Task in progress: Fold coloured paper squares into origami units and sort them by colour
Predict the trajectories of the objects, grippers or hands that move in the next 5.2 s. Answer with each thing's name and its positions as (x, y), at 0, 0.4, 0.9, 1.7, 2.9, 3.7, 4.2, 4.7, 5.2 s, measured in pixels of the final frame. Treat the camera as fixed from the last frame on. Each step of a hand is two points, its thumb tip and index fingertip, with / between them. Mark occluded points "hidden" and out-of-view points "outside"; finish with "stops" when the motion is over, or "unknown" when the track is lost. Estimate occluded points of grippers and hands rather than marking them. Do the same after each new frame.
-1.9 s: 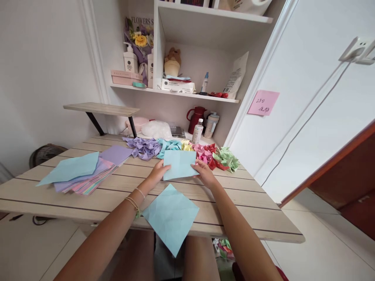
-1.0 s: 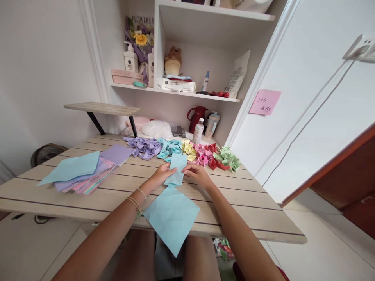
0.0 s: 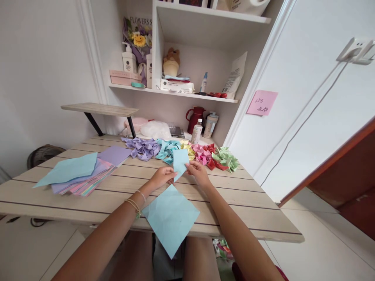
light blue paper square: (180, 163) (176, 170) (176, 174) (179, 170) (181, 174) (178, 170) (178, 171) (176, 169) (174, 168)
left hand: (179, 174)/(176, 178) (173, 167)/(176, 167) (177, 173)/(180, 165) (178, 172)/(174, 160) (176, 173)/(178, 168) (174, 167)/(173, 168) (177, 174)/(176, 168) stops
right hand: (187, 165)/(185, 164) (184, 169)/(182, 169) (182, 173)/(180, 171) (183, 171)/(186, 164) (184, 173)/(181, 167) (186, 168)/(183, 167) (182, 175)/(179, 168) (180, 173)/(178, 168) (181, 173)/(178, 171)

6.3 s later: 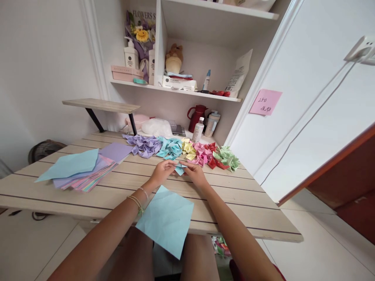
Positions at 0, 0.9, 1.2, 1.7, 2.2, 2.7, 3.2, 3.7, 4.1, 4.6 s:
right hand: (183, 169)/(179, 163) (181, 172)/(180, 165) (181, 174)/(179, 163) (183, 169)/(178, 165) (183, 169)/(180, 165) (186, 167)/(183, 158) (183, 170)/(181, 162) (182, 170)/(180, 168) (183, 170)/(180, 166) (178, 178)/(177, 165)

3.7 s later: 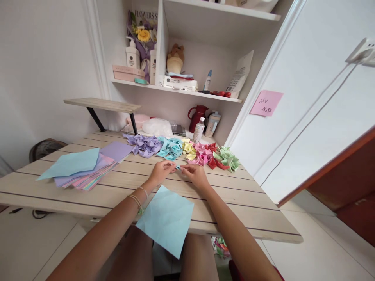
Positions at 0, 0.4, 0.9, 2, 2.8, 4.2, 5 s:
right hand: (182, 170)/(180, 168) (184, 170)/(180, 166) (179, 177)/(177, 164) (184, 171)/(180, 162) (181, 173)/(180, 172) (181, 171)/(182, 165) (182, 176)/(183, 171)

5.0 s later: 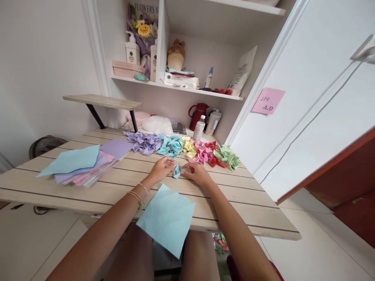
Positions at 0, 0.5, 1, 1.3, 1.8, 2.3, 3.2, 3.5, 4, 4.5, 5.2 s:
light blue paper square: (168, 219) (168, 219) (168, 210) (174, 196) (175, 195) (184, 164) (172, 164) (172, 165) (184, 159) (187, 155) (175, 168)
left hand: (177, 167)/(176, 163) (175, 169)/(174, 167) (169, 162)/(173, 157) (168, 159)/(170, 158) (176, 163)/(177, 167) (174, 163)/(172, 162) (169, 159)/(165, 153) (175, 164)/(175, 160) (181, 173)/(181, 169) (177, 166)/(177, 167) (176, 167)/(173, 155)
right hand: (182, 174)/(183, 169) (179, 177)/(181, 173) (173, 197)/(167, 179) (180, 187)/(178, 175) (180, 184)/(183, 179) unknown

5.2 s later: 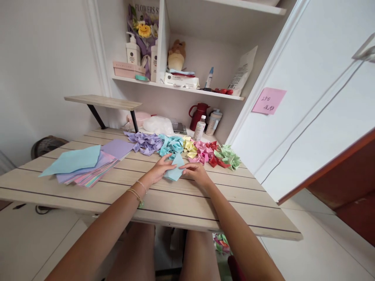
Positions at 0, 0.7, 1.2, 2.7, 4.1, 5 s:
left hand: (177, 167)/(174, 155) (181, 170)/(179, 158) (182, 174)/(178, 158) (176, 169)/(181, 162) (176, 163)/(175, 162) (179, 168)/(178, 164)
right hand: (182, 173)/(181, 170) (186, 164)/(186, 160) (181, 168)/(180, 161) (185, 166)/(184, 160) (189, 164)/(189, 163) (181, 170)/(178, 166)

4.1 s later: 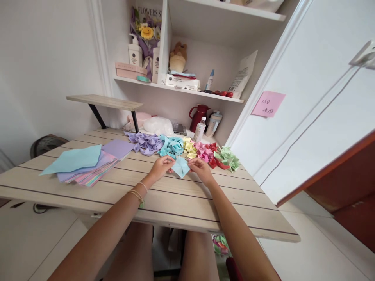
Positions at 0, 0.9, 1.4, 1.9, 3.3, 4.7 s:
left hand: (176, 164)/(175, 163) (179, 169)/(178, 165) (180, 175)/(178, 165) (180, 175)/(176, 170) (181, 171)/(178, 173) (180, 167)/(179, 164)
right hand: (189, 165)/(189, 164) (181, 171)/(178, 167) (183, 170)/(178, 168) (181, 172)/(178, 174) (182, 171)/(179, 169) (187, 167)/(183, 162)

